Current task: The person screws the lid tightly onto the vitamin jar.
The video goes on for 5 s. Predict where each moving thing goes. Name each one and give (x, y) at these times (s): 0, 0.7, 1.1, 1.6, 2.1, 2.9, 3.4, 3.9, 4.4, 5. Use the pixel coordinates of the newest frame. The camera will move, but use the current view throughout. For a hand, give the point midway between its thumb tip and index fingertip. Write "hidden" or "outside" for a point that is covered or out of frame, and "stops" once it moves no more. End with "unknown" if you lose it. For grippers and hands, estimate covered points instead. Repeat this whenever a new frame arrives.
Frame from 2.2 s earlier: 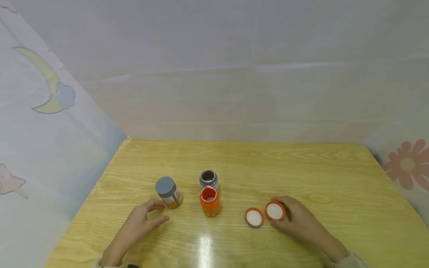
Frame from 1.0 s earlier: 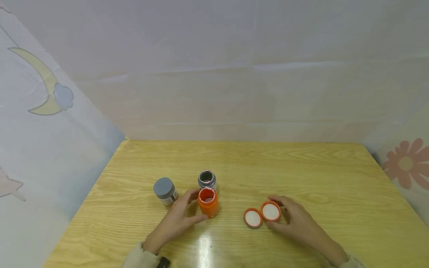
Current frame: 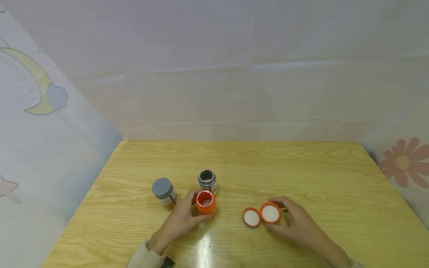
orange vitamin jar: (206, 205) (214, 218) (220, 226) (226, 236) (231, 247) (235, 252) stops
orange jar lid with white liner: (270, 214) (270, 220) (269, 225) (268, 230) (269, 234) (265, 241) (262, 242) (261, 241) (264, 237) (259, 241)
left hand: (213, 207) (222, 221) (228, 232) (234, 243) (239, 253) (242, 255) (243, 256) unknown
right hand: (272, 215) (271, 222) (268, 227) (269, 231) (271, 236) (265, 243) (264, 244) (262, 243) (266, 240) (262, 242)

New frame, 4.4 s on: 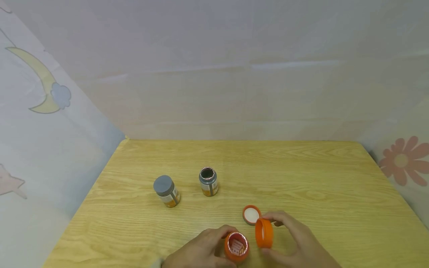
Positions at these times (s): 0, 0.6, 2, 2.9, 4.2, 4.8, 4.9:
orange jar lid with white liner: (264, 233) (259, 236) (243, 242) (240, 243) stops
right hand: (265, 236) (262, 238) (244, 245) (241, 246) stops

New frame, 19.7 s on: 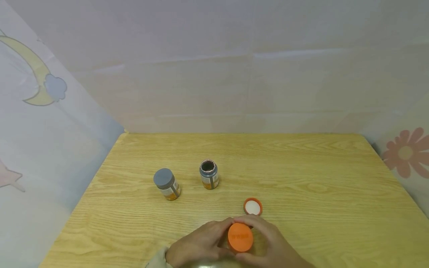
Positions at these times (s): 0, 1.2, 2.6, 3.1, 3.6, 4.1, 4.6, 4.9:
orange vitamin jar: hidden hidden (224, 230) (212, 216) (200, 205) (194, 203) stops
orange jar lid with white liner: (240, 237) (240, 237) (223, 218) (209, 205) (197, 194) (191, 192) (190, 191) (191, 187)
left hand: (246, 243) (247, 243) (231, 229) (218, 214) (205, 203) (200, 201) (199, 198) (200, 191)
right hand: (239, 239) (240, 240) (257, 219) (261, 212) (262, 209) stops

